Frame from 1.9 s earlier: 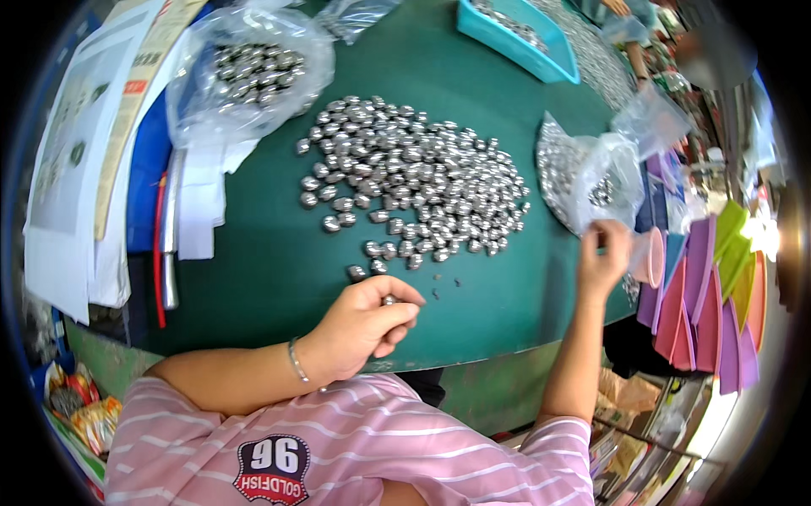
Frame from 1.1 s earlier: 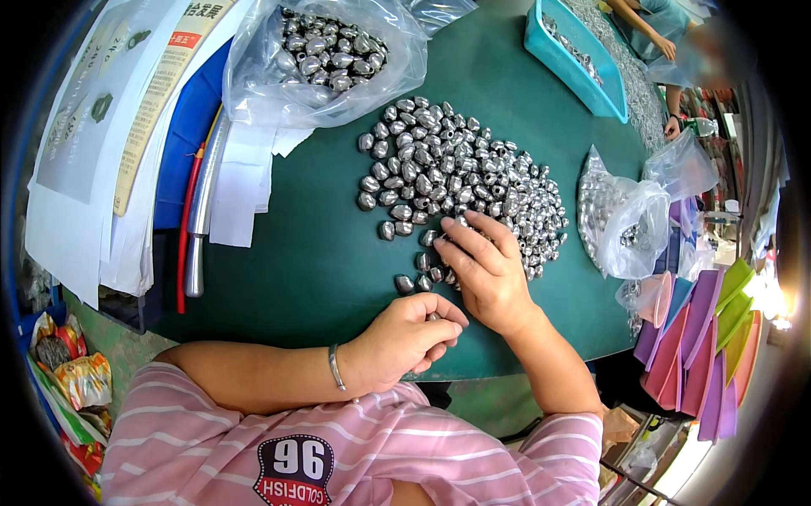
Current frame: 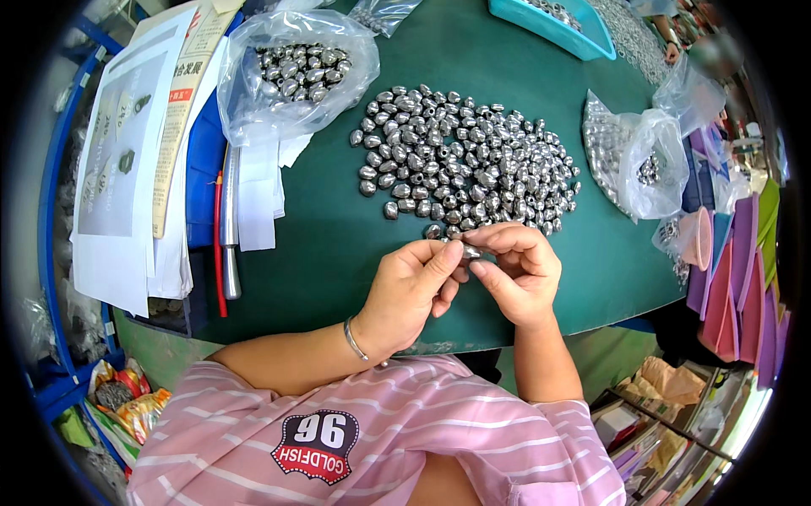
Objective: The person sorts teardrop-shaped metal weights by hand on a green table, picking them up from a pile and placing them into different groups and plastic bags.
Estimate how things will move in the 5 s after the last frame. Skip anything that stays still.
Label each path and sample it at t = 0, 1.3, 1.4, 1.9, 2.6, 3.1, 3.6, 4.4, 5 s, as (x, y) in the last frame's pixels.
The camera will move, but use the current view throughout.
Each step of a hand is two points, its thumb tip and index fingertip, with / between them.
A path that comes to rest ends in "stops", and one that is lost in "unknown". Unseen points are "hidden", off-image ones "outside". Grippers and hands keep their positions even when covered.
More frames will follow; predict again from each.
silver teardrop metal weight: hidden hidden hidden hidden (477, 275) (483, 281) (487, 285) (461, 289) hidden
left hand: (455, 246)/(465, 263) (483, 319)/(490, 326) (485, 317)/(492, 324) (489, 312)/(497, 312) (469, 272)/(478, 266) (471, 288)/(473, 271) (469, 286)/(473, 280) (458, 267)/(477, 271) (466, 275)/(479, 270)
right hand: (476, 265)/(487, 245) (446, 249)/(433, 219) (452, 257)/(438, 236) (408, 230)/(397, 213) (473, 287)/(487, 267) (484, 294)/(519, 271) (485, 298)/(521, 277) (512, 271)/(520, 264) (479, 293)/(486, 279)

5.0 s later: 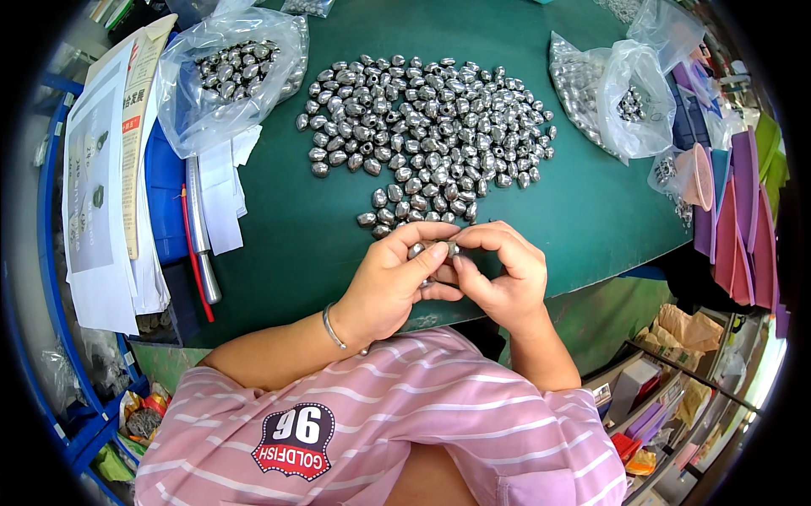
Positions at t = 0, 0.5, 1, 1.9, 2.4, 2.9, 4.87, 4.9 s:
silver teardrop metal weight: (416, 252) (407, 251) (415, 280) (410, 250) (413, 254) (410, 256) (477, 201) (474, 203)
silver teardrop metal weight: (451, 249) (450, 255) (542, 194) hidden hidden hidden hidden hidden
silver teardrop metal weight: hidden hidden hidden (470, 221) (462, 252) (464, 250) hidden hidden
left hand: (438, 240)/(455, 233) (438, 241)/(446, 246) (428, 237)/(442, 250) (436, 239)/(444, 247) (446, 247)/(453, 249) (447, 259)/(451, 245) (463, 217)/(473, 184) (468, 216)/(478, 190)
right hand: (457, 258)/(460, 242) (453, 266)/(467, 242) (530, 193)/(552, 182) (471, 230)/(481, 210) (462, 266)/(485, 232) (469, 266)/(504, 234) (488, 194)/(470, 184) (487, 194)/(468, 184)

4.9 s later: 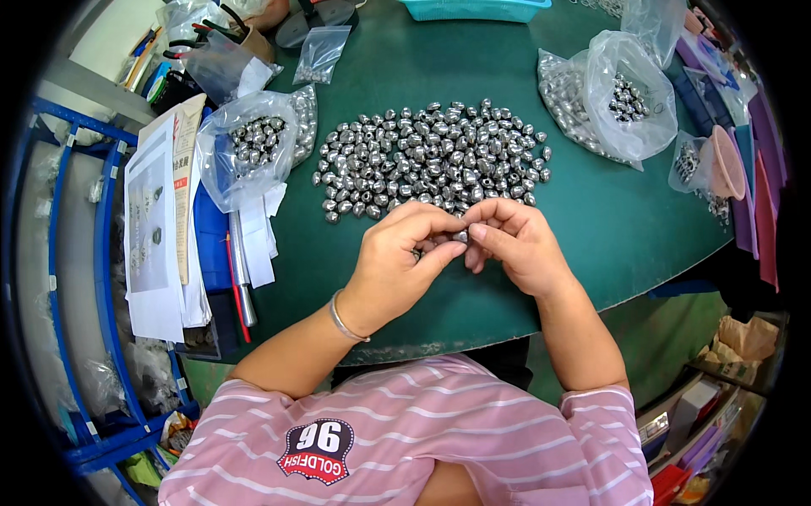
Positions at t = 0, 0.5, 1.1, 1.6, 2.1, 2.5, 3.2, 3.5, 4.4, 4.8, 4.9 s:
left hand: (456, 248)/(460, 222) (445, 247)/(444, 229) (358, 220)/(335, 195) (387, 231)/(377, 211) (416, 252)/(415, 229) (437, 278)/(436, 259) (440, 281)/(438, 268) (440, 281)/(445, 271) (444, 283)/(451, 272) (443, 281)/(449, 279) (443, 281)/(449, 279)
right hand: (473, 226)/(457, 219) (462, 245)/(452, 223) (605, 117)/(607, 107) (484, 214)/(476, 204) (484, 230)/(478, 214) (451, 281)/(453, 261) (459, 288)/(485, 243) (459, 289)/(480, 259) (459, 283)/(477, 252) (452, 290)/(474, 261) (452, 290)/(472, 263)

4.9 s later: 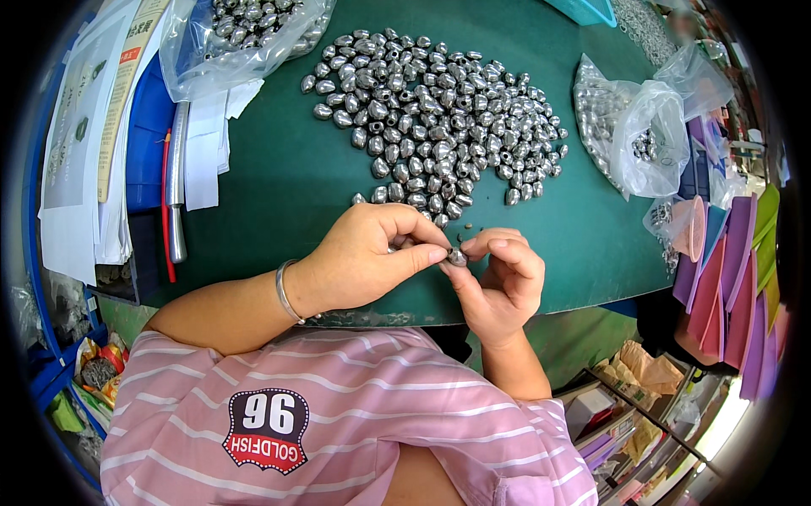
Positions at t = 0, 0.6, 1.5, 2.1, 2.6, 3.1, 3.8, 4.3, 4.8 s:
silver teardrop metal weight: (512, 196) (512, 196) (512, 196) (512, 196) (488, 217) (462, 250) hidden hidden hidden
left hand: (440, 250)/(444, 248) (433, 244)/(438, 240) (430, 245)/(433, 239) (433, 238)/(435, 233) (432, 242)/(438, 223) (428, 244)/(434, 222) (409, 210)/(414, 199) (402, 191)/(406, 181) (382, 163)/(385, 146)
right hand: (442, 261)/(488, 242) (642, 152)/(650, 144) (549, 201)/(562, 196) (663, 149)/(673, 138) (481, 225)/(490, 205) (445, 255)/(489, 222) (632, 160)/(638, 153) (473, 213)/(473, 195) (446, 205)/(448, 189)

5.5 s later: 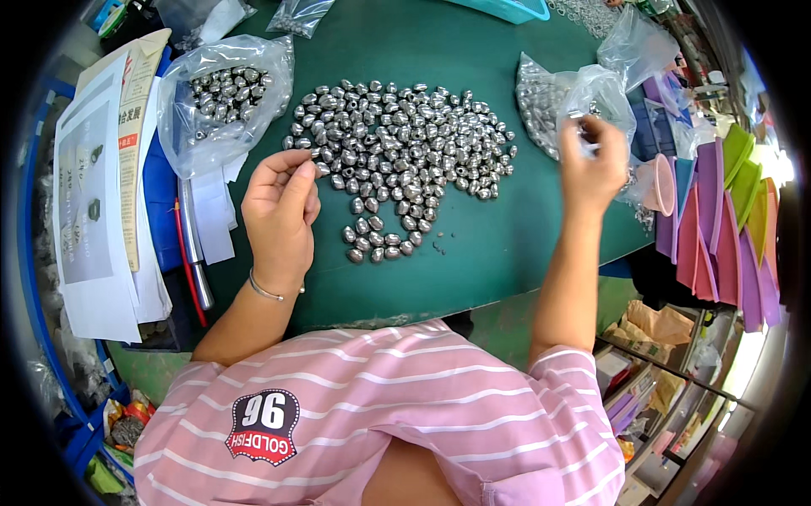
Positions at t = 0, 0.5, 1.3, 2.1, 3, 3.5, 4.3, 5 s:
silver teardrop metal weight: hidden hidden hidden hidden (407, 225) (591, 132) hidden hidden
left hand: (308, 165)/(309, 151) (297, 167)/(283, 134) (301, 171)/(277, 132) (343, 196)/(354, 155) (392, 232)/(393, 220) (384, 217)/(379, 207) (390, 225)/(394, 210) (375, 213)/(377, 201)
right hand: (564, 123)/(582, 119) (356, 157)/(349, 119) (307, 140)/(306, 117) (423, 180)/(423, 163) (407, 240)/(428, 205) (590, 137)/(595, 129) (408, 233)/(425, 197) (571, 138)/(578, 128)

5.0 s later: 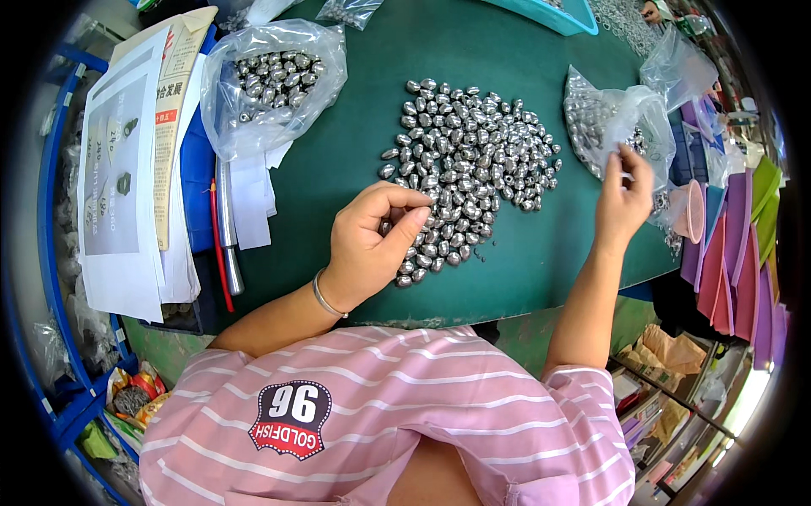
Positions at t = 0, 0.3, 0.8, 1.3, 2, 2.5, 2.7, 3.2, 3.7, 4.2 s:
silver teardrop metal weight: hidden hidden hidden hidden hidden (453, 230) (457, 233) (455, 237) (428, 236) hidden
left hand: (419, 214)/(422, 202) (424, 218)/(424, 205) (439, 240)/(439, 224) (438, 244)/(438, 229) (426, 224)/(426, 216) (434, 235)/(438, 216) (439, 240)/(441, 225) (436, 240)/(440, 230) (429, 209)/(451, 228) (436, 229)/(443, 224)
right hand: (613, 155)/(620, 145) (465, 217)/(469, 204) (451, 246)/(474, 211) (450, 253)/(480, 212) (507, 190)/(507, 178) (448, 239)/(467, 211) (449, 245)/(489, 196) (453, 248)/(492, 205) (468, 240)/(472, 231) (477, 234)/(481, 219)

